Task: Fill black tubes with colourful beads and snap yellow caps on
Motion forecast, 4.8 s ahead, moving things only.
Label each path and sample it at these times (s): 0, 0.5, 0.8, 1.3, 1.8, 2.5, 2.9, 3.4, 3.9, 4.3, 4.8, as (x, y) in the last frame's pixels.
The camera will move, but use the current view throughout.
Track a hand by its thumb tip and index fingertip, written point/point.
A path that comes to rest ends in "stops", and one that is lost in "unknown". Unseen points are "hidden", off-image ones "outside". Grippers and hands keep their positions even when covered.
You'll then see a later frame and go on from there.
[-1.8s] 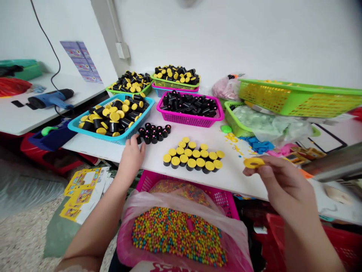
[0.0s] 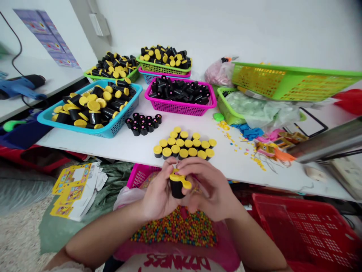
black tube: (177, 189) (180, 189) (171, 174) (156, 155) stops
yellow cap: (179, 179) (184, 190) (175, 177) (156, 150) stops
black tube: (136, 131) (136, 131) (136, 131) (136, 131) (133, 130) (182, 164) (181, 173) (181, 183) (183, 184) (187, 194) (143, 154)
yellow cap: hidden hidden hidden hidden (237, 131) (203, 159) (190, 172) (180, 173) (181, 172) (190, 185) (142, 149)
left hand: (174, 165)/(178, 167) (173, 189)/(190, 185) (165, 180)/(172, 165) (159, 157)/(148, 137) (140, 132)/(132, 122) (192, 174)/(180, 161) (190, 187)/(186, 168) (175, 164)/(180, 156) (175, 163)/(181, 157) (178, 176)/(186, 164) (149, 155)/(130, 139)
right hand: (185, 193)/(180, 176) (177, 194)/(169, 185) (189, 182)/(177, 151) (224, 128)/(225, 127) (238, 125)/(236, 131) (214, 149)/(210, 151) (192, 163)/(195, 173) (183, 187)/(182, 175) (180, 181)/(189, 157) (187, 188)/(188, 182) (236, 127)/(228, 123)

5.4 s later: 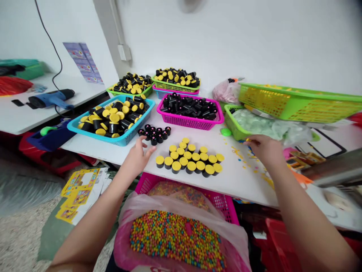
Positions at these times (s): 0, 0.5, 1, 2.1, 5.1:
black tube: (154, 141) (151, 144) (185, 182) (190, 197) hidden
yellow cap: (248, 141) (228, 155) (193, 181) (192, 188) hidden
left hand: (156, 148)/(148, 138) (158, 145)/(150, 141) (189, 191)/(189, 179) (182, 175)/(186, 175) (200, 165)/(193, 142)
right hand: (245, 140)/(245, 142) (226, 155)/(225, 154) (202, 193)/(202, 190) (190, 212)/(193, 187) unknown

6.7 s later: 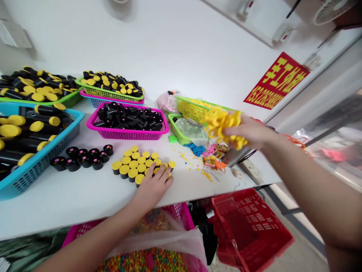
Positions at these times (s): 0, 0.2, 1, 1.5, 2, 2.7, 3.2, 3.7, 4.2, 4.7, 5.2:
bunch of yellow caps: (225, 126) (198, 155) (193, 161) (188, 166) stops
black tube: hidden hidden hidden hidden (65, 167) (50, 184) (112, 241) (115, 237) (117, 246) (118, 240) (118, 214)
yellow cap: hidden hidden hidden hidden (195, 146) (168, 190) (129, 224) (120, 226) (124, 224) (119, 221) (120, 205)
left hand: (166, 181)/(171, 177) (175, 202)/(184, 198) (153, 231)/(163, 229) (155, 233)/(159, 232) (94, 192)/(104, 184) (66, 185)/(58, 177) (140, 242)/(130, 217) (118, 223)/(113, 211) (121, 212)/(130, 203) (113, 226)/(120, 208) (125, 208)/(114, 191)
right hand: (220, 133)/(214, 122) (197, 159)/(195, 149) (193, 160)/(190, 148) (196, 154)/(194, 153) (195, 148)/(196, 140) (169, 188)/(168, 180) (134, 209)/(136, 206) (126, 225)/(129, 212) (125, 241)/(122, 223) (125, 236)/(122, 212) (139, 216)/(140, 187)

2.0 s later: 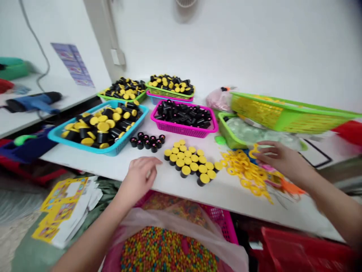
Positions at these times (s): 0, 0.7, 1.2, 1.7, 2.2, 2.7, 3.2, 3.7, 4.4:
black tube: (140, 144) (130, 154) (178, 204) (174, 205) (175, 212) (176, 207) (173, 189) (172, 172) (171, 174)
yellow cap: (254, 152) (217, 188) (188, 199) (175, 199) (178, 199) (174, 195) (173, 183) (172, 168) (171, 169)
left hand: (154, 168)/(160, 164) (136, 157)/(133, 151) (194, 220)/(184, 196) (172, 197)/(168, 187) (175, 189)/(179, 186) (170, 198)/(172, 187) (177, 188)/(168, 172) (178, 175)/(166, 157) (144, 156)/(139, 150)
right hand: (254, 155)/(256, 145) (219, 187)/(216, 180) (191, 191)/(190, 190) (178, 202)/(181, 193) (175, 214)/(176, 198) (175, 210)/(178, 190) (187, 200)/(193, 175) (232, 173)/(234, 168) (257, 165)/(249, 163)

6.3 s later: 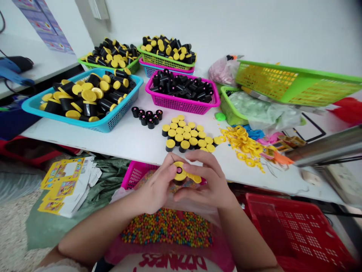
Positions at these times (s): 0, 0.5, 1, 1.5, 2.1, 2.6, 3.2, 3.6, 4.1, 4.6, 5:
black tube: (179, 178) (179, 183) (181, 178) (161, 150) (166, 150) stops
yellow cap: (180, 172) (180, 173) (187, 179) (161, 146) (167, 145) stops
black tube: (135, 112) (135, 112) (135, 112) (135, 112) (135, 112) (135, 112) (178, 141) (184, 161) (177, 166) (178, 180) (183, 185)
yellow cap: hidden hidden hidden hidden (260, 115) (234, 129) (201, 141) (193, 161) (179, 162) (176, 170) (181, 187)
left hand: (175, 163)/(185, 166) (176, 158)/(185, 172) (185, 188)/(188, 166) (163, 148)/(156, 132) (143, 122)/(138, 113) (146, 125)/(141, 115) (178, 148)/(178, 125) (191, 172)/(193, 158) (175, 161)/(173, 146) (176, 159)/(188, 152) (178, 191)/(196, 188)
right hand: (176, 193)/(182, 169) (183, 193)/(183, 170) (181, 182)/(174, 169) (230, 140)/(225, 131) (257, 118)/(256, 121) (236, 134)/(228, 125) (211, 136)/(197, 131) (196, 156)/(194, 153) (179, 174)/(181, 159) (181, 187)/(178, 168) (192, 201)/(175, 157)

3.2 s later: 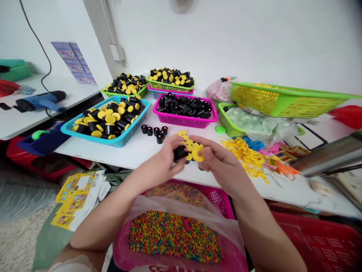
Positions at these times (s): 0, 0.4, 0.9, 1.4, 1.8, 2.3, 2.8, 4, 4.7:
black tube: (180, 153) (184, 169) (180, 174) (181, 185) (186, 189) (173, 169) (166, 158) stops
yellow cap: (197, 153) (192, 169) (181, 171) (180, 177) (186, 191) (173, 167) (166, 155) stops
black tube: (160, 139) (160, 139) (160, 139) (160, 139) (160, 139) (160, 139) (160, 139) (182, 173) (182, 186)
yellow cap: hidden hidden hidden hidden hidden hidden hidden (190, 173) (184, 181)
left hand: (181, 159)/(180, 141) (192, 180)/(192, 167) (178, 170)/(177, 158) (179, 168)/(189, 163) (182, 196)/(196, 193) unknown
right hand: (204, 149)/(194, 145) (194, 165)/(193, 163) (182, 181)/(183, 169) (185, 193)/(180, 174) (192, 201)/(178, 167) (228, 165)/(225, 161) (247, 166)/(248, 165) (194, 166)/(195, 165) (183, 194)/(182, 174)

